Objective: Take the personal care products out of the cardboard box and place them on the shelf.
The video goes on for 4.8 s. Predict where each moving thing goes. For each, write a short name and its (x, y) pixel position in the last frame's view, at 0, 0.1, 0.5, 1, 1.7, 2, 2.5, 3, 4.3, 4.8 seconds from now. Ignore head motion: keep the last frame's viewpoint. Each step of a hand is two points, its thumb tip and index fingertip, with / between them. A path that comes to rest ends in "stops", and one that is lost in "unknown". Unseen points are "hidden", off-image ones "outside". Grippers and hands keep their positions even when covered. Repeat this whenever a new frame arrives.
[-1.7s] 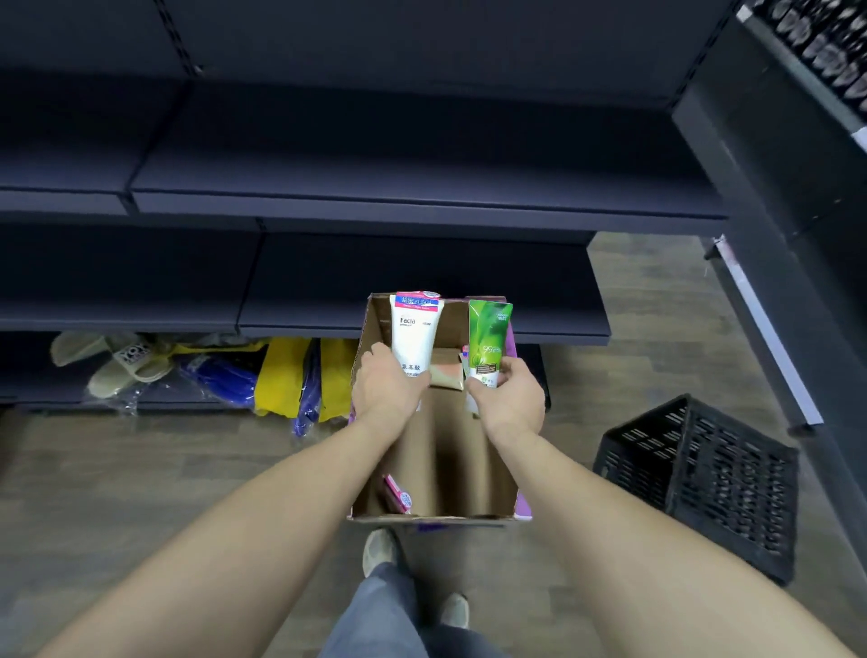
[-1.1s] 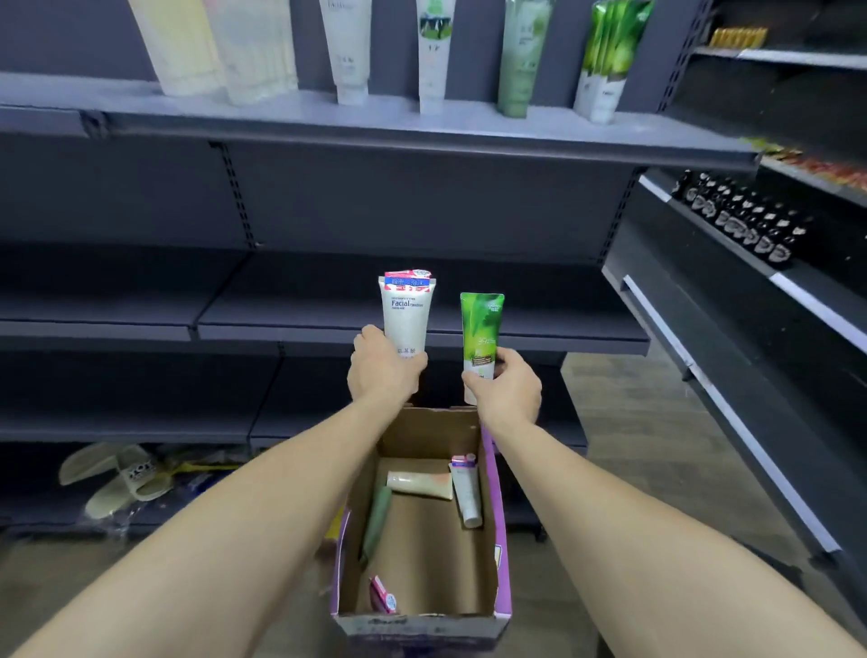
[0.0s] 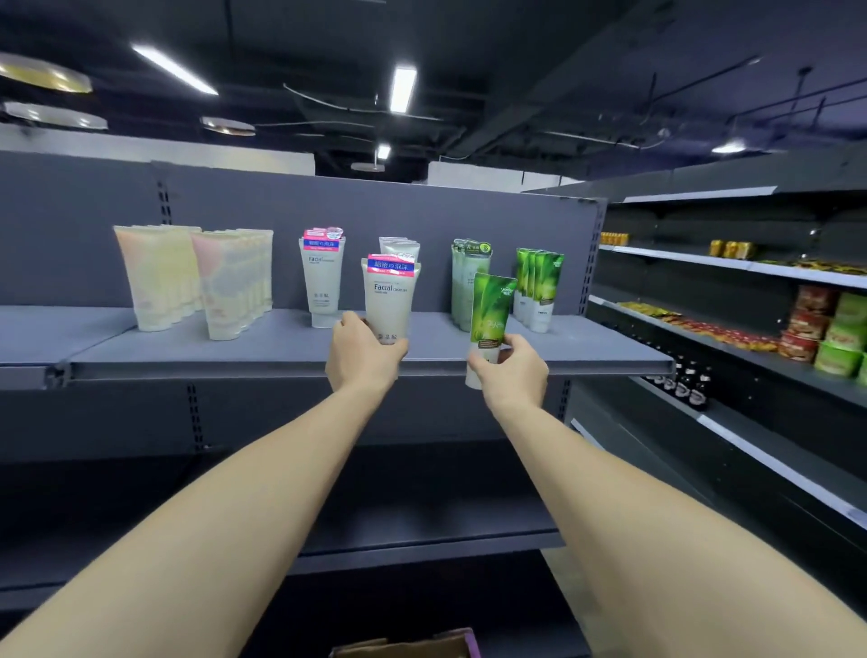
white facial wash tube with pink and blue top: (389, 305) (397, 302) (460, 285) (503, 280) (487, 285) (479, 282) (435, 282) (329, 281) (320, 279) (322, 286)
bright green tube with white base: (488, 327) (498, 320) (556, 300) (572, 296) (552, 291) stops
left hand: (404, 339)/(368, 330) (411, 335)/(376, 324) (474, 317)/(439, 307) (516, 305)/(485, 298) (499, 307)/(470, 302) (492, 308)/(461, 301) (448, 311)/(414, 302) (343, 308)/(309, 304) (340, 316)/(300, 304) (335, 339)/(321, 327)
right hand: (477, 349)/(490, 344) (488, 344)/(502, 336) (541, 328)/(551, 318) (562, 316)/(577, 306) (544, 315)/(558, 307) (541, 311)/(573, 300) (514, 310)/(526, 308) (449, 307)/(454, 309) (404, 319)/(405, 330) (431, 361)/(432, 369)

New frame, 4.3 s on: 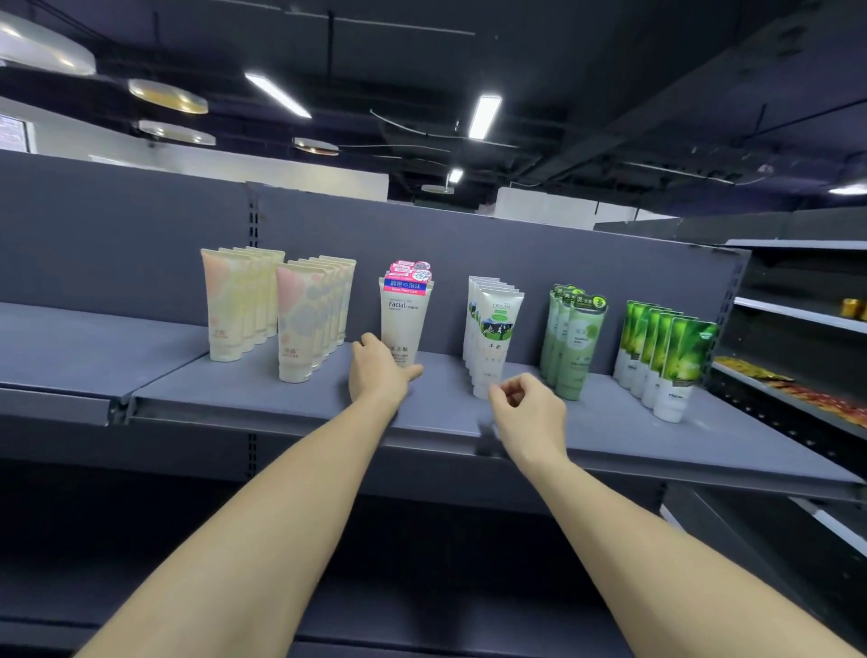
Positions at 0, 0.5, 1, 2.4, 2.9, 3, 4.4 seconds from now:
left hand: (420, 367)/(377, 349) (416, 404)/(402, 386) outside/(466, 620) outside outside outside outside
right hand: (500, 386)/(499, 399) (536, 451)/(535, 460) outside/(560, 618) outside outside outside outside

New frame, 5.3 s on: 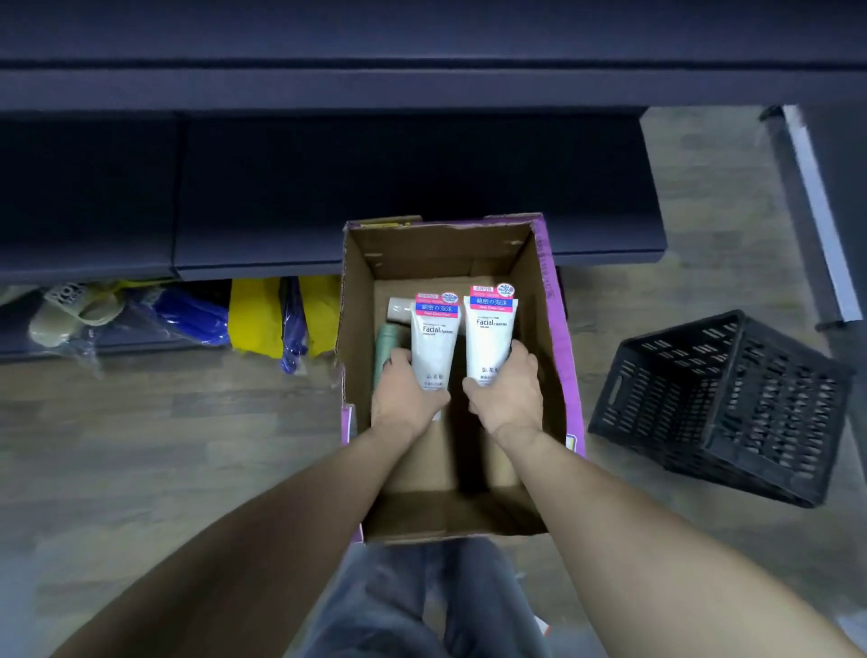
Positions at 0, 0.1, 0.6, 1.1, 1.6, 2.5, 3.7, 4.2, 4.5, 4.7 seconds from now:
white facial wash tube with pink and blue top: (433, 351) (429, 344) (441, 336) hidden hidden hidden hidden hidden hidden hidden
white facial wash tube with pink and blue top: (489, 341) (494, 333) (549, 313) (852, 24) hidden hidden hidden hidden hidden hidden
left hand: (444, 393)/(415, 364) (442, 389)/(412, 359) (459, 380)/(410, 333) (462, 269)/(253, 63) unknown
right hand: (462, 384)/(498, 348) (467, 379)/(504, 344) (514, 377)/(571, 323) (694, 257)/outside unknown

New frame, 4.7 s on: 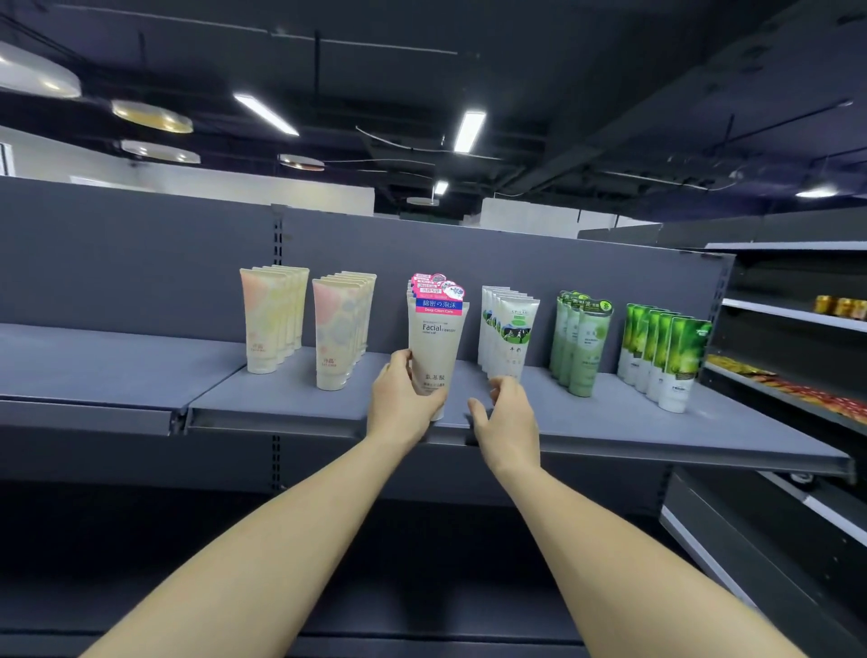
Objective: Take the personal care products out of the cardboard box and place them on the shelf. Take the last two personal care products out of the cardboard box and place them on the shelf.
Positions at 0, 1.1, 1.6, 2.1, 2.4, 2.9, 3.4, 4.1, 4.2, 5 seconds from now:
white facial wash tube with pink and blue top: (435, 347) (439, 406) stops
left hand: (447, 388)/(417, 355) (457, 514)/(449, 484) (503, 632)/(477, 584) outside outside outside outside outside outside outside
right hand: (475, 397)/(491, 381) (510, 494)/(533, 474) (561, 631)/(583, 592) outside outside outside outside outside outside outside

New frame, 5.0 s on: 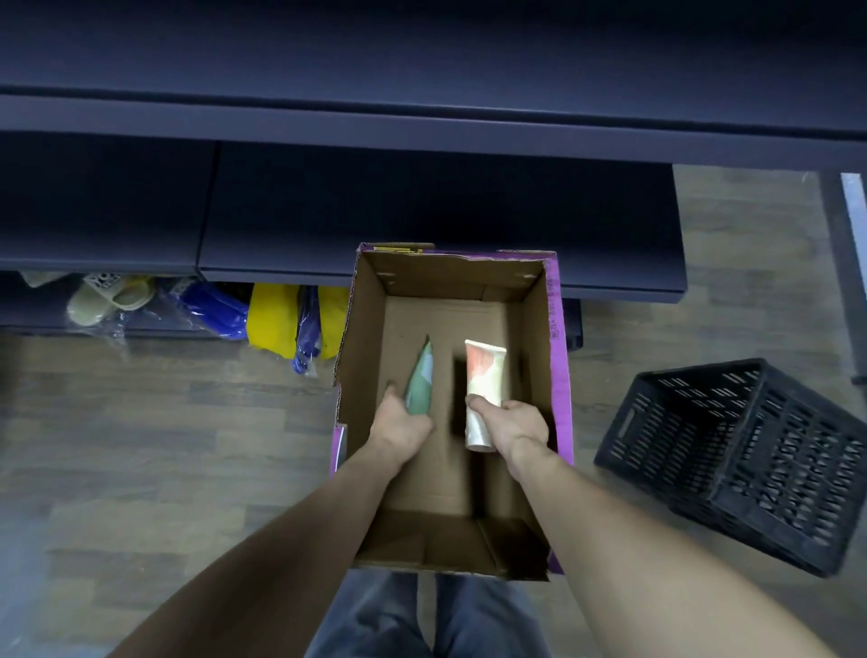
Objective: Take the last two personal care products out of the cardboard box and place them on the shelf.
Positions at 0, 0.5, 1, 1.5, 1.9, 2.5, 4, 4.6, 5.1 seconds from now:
cream and peach tube: (482, 392) (496, 396) (517, 377) (534, 377) (523, 373) (326, 331) hidden hidden hidden
pale green tube with dark green top: (420, 389) (428, 394) (439, 401) (449, 397) (411, 410) outside hidden hidden hidden
left hand: (431, 423)/(392, 381) (452, 425)/(413, 388) (449, 400)/(418, 386) (456, 432)/(413, 378) (442, 423)/(383, 394) (180, 407)/(85, 365) unknown
right hand: (471, 393)/(485, 422) (492, 397)/(508, 413) (506, 398)/(534, 384) (501, 405)/(549, 385) (500, 408)/(546, 377) (289, 377)/(385, 329) unknown

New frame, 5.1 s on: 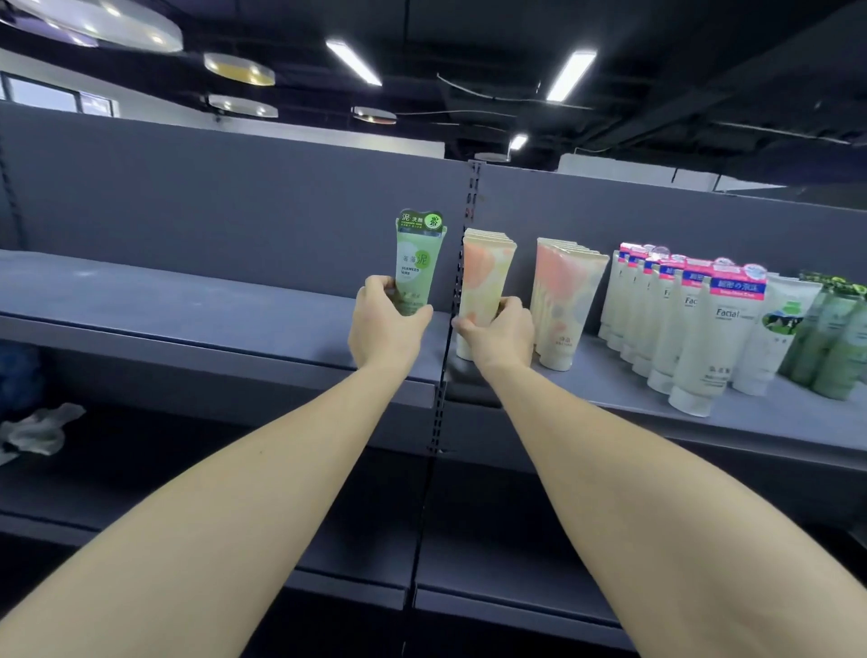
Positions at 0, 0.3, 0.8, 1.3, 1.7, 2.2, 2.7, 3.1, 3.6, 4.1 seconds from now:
pale green tube with dark green top: (416, 269) (417, 272) (411, 268) (467, 289) (604, 343) outside outside outside outside outside
left hand: (427, 304)/(396, 285) (430, 306)/(401, 290) (423, 306)/(393, 288) (484, 334)/(443, 312) (627, 398)/(575, 364) outside outside outside outside outside/(864, 361)
right hand: (457, 316)/(491, 306) (459, 315)/(491, 308) (460, 315)/(504, 312) (528, 348)/(535, 352) (690, 417)/(694, 423) outside outside outside outside outside

